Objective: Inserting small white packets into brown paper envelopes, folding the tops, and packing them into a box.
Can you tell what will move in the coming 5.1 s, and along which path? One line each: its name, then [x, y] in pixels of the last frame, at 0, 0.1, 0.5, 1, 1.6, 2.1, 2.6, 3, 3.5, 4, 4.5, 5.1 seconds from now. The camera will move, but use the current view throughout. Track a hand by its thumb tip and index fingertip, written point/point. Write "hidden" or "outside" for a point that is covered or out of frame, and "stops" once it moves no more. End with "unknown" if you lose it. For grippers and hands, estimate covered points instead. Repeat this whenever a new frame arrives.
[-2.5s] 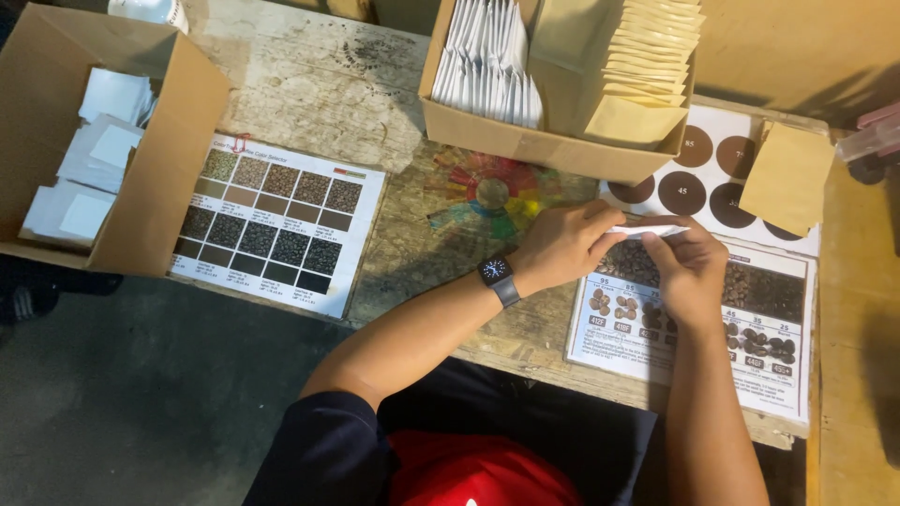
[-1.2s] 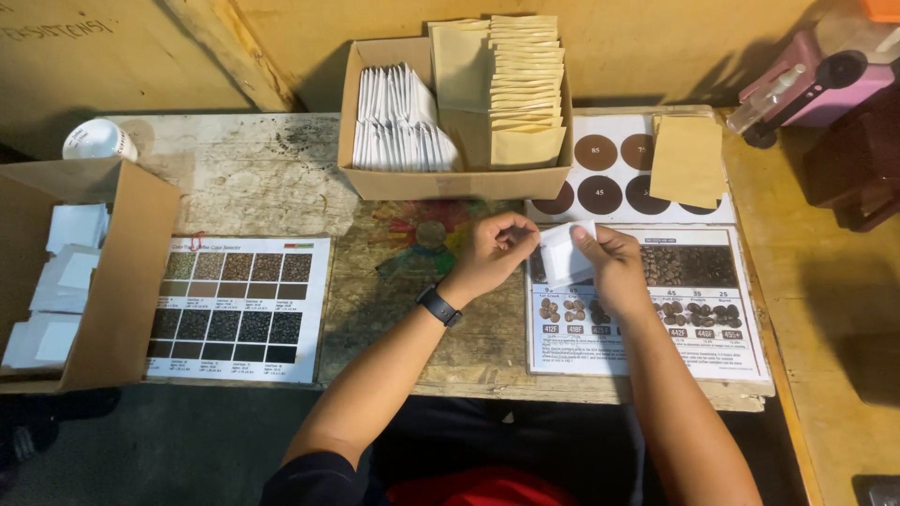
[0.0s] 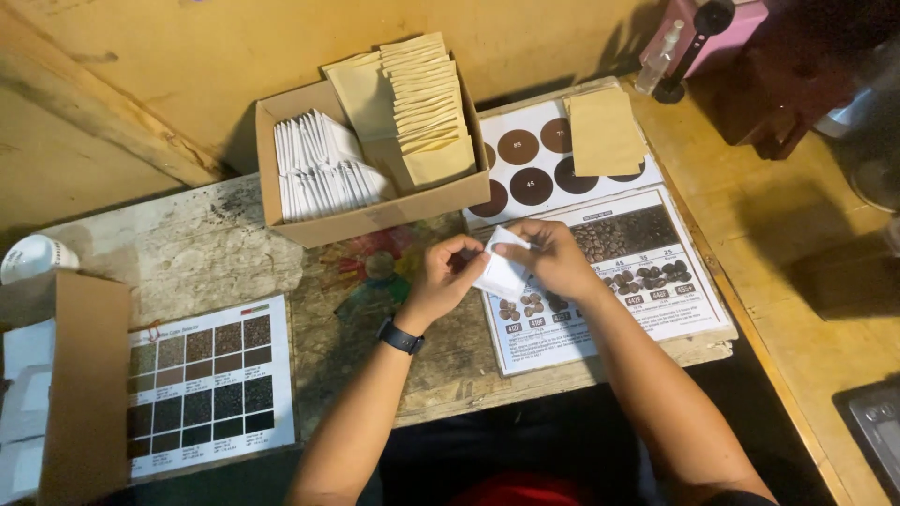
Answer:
small white packet: [505, 266] [511, 248] [509, 245] [507, 244] [502, 231] [494, 224] [492, 230] [502, 256] [496, 267] [518, 231] [483, 234] [488, 234]
left hand: [488, 257]/[486, 254] [487, 256]/[486, 252] [484, 250]/[480, 247] [474, 241]/[474, 240] [475, 244]/[469, 236] [482, 247]/[476, 261] [487, 257]/[484, 274] [491, 265]/[473, 292] [481, 245]/[464, 286] [491, 262]/[482, 261] [484, 250]/[477, 263] [482, 265]/[469, 277]
right hand: [494, 251]/[493, 247] [501, 236]/[502, 232] [506, 224]/[507, 223] [515, 224]/[517, 223] [510, 223]/[513, 230] [505, 229]/[505, 247] [488, 247]/[493, 269] [512, 241]/[517, 268] [504, 241]/[522, 279] [554, 202]/[548, 237] [477, 259]/[482, 256] [482, 259]/[485, 246]

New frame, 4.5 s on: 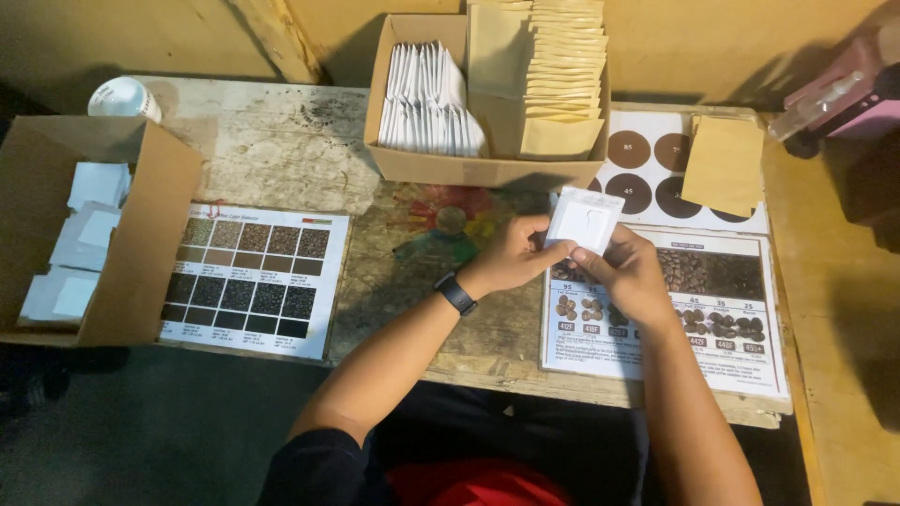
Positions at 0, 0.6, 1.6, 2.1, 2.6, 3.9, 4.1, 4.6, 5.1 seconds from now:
small white packet: [584, 224] [587, 226] [588, 223] [578, 232] [574, 236] [593, 236] [587, 240] [577, 240] [568, 245]
left hand: [582, 240]/[569, 251] [572, 254]/[552, 262] [554, 242]/[550, 240] [562, 241]/[542, 249] [549, 227]/[547, 223] [566, 260]/[556, 262] [563, 262]/[544, 266] [571, 254]/[535, 271] [559, 218]/[527, 254]
right hand: [564, 246]/[569, 245] [568, 249]/[574, 237] [571, 246]/[577, 231] [560, 263]/[563, 243] [559, 268]/[563, 246] [585, 235]/[584, 233] [578, 239]/[575, 234] [582, 238]/[575, 270] [566, 257]/[568, 284]

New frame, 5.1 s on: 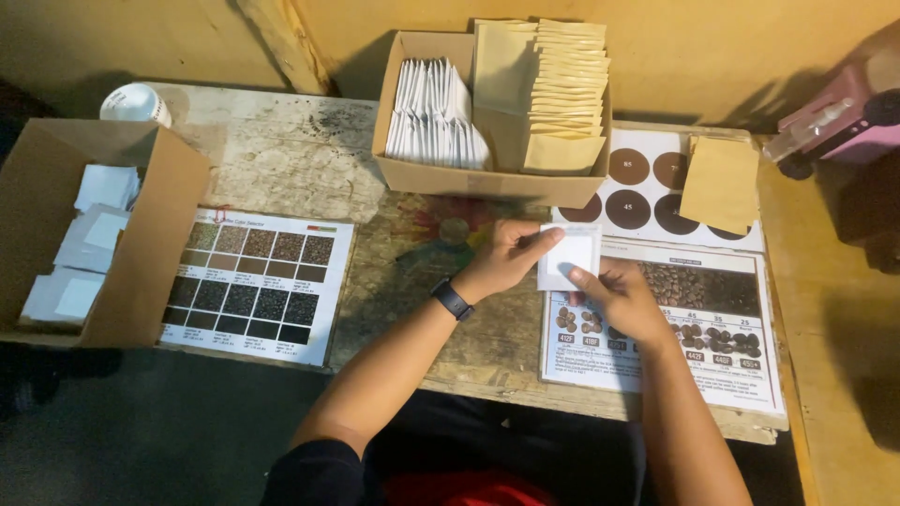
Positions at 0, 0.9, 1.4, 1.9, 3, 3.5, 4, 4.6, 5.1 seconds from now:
small white packet: [570, 257] [579, 240] [590, 239] [568, 264] [568, 269] [554, 279] [554, 279] [555, 276] [559, 268]
left hand: [561, 230]/[529, 264] [577, 265]/[564, 275] [564, 261]/[556, 263] [568, 269]/[554, 269] [551, 246]/[553, 239] [562, 256]/[561, 258] [562, 254]/[560, 258] [564, 254]/[560, 259] [560, 244]/[562, 246]
right hand: [567, 268]/[568, 295] [574, 265]/[568, 281] [588, 266]/[583, 279] [597, 258]/[593, 267] [596, 251]/[593, 265] [573, 260]/[571, 271] [573, 261]/[570, 270] [582, 265]/[580, 265] [581, 262]/[578, 268]

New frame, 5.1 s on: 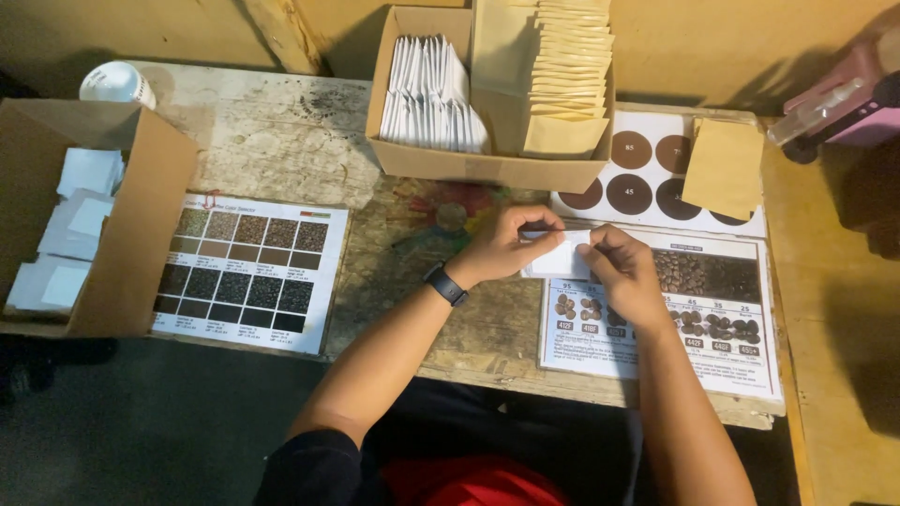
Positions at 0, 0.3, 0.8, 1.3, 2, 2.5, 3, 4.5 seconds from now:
small white packet: [558, 254] [554, 258] [555, 251] [559, 251] [560, 255] [588, 236] [577, 263] [568, 265]
left hand: [559, 230]/[562, 232] [563, 235]/[565, 234] [561, 226]/[563, 221] [570, 229]/[575, 220] [574, 234]/[575, 232] [556, 220]/[558, 215] [563, 228]/[564, 227] [573, 235]/[572, 241]
right hand: [581, 248]/[577, 255] [569, 253]/[567, 258] [572, 248]/[570, 256] [568, 248]/[563, 259] [564, 254]/[561, 256] [596, 228]/[593, 228] [575, 262]/[576, 272] [568, 248]/[566, 252]

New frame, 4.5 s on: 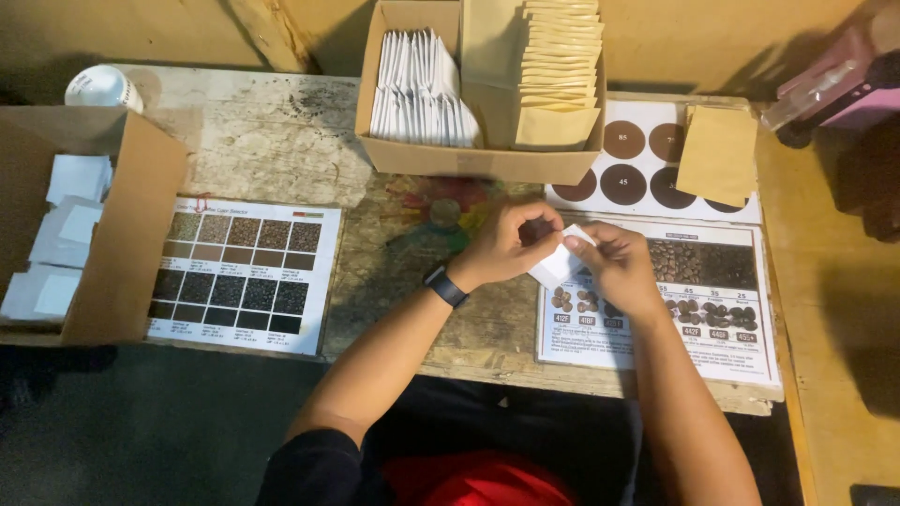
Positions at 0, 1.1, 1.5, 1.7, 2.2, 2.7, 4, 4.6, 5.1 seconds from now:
small white packet: [561, 257] [564, 251] [590, 231] [574, 238] [575, 247] [565, 261] [562, 238] [575, 232] [585, 234]
left hand: [565, 227]/[565, 233] [564, 229]/[560, 227] [557, 224]/[556, 219] [556, 225]/[556, 214] [557, 230]/[552, 233] [563, 238]/[561, 243] [562, 212]/[556, 215] [561, 225]/[544, 241] [559, 223]/[539, 244]
right hand: [561, 241]/[559, 244] [565, 241]/[562, 248] [600, 215]/[590, 216] [579, 228]/[575, 227] [569, 242]/[573, 239] [559, 253]/[561, 264] [576, 229]/[567, 252] [596, 212]/[580, 247] [588, 225]/[588, 249]

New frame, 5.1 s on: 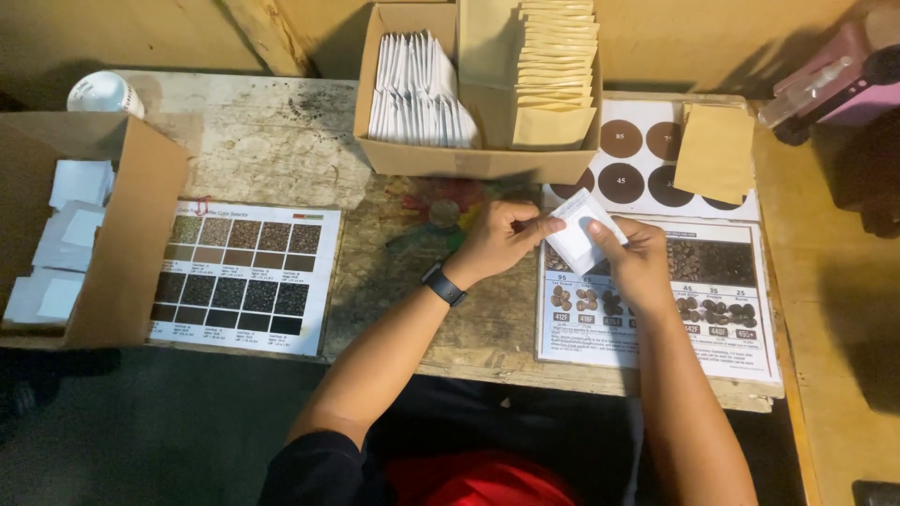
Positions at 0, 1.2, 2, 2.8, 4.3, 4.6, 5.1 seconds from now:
small white packet: [582, 232] [644, 232] stops
brown paper envelope: [714, 153] [714, 153] [718, 167] [555, 275] [547, 262] stops
left hand: [557, 222]/[537, 243] [554, 230]/[548, 232] [553, 236]/[550, 239] [558, 301]/[594, 232] [554, 298]/[601, 210] [565, 296]/[601, 206] [551, 300]/[606, 221]
right hand: [586, 224]/[586, 247] [658, 216]/[693, 200] [731, 190]/[734, 182] [558, 273]/[562, 269] [580, 278]/[587, 276] [565, 283]/[578, 271] [589, 298]/[567, 297]

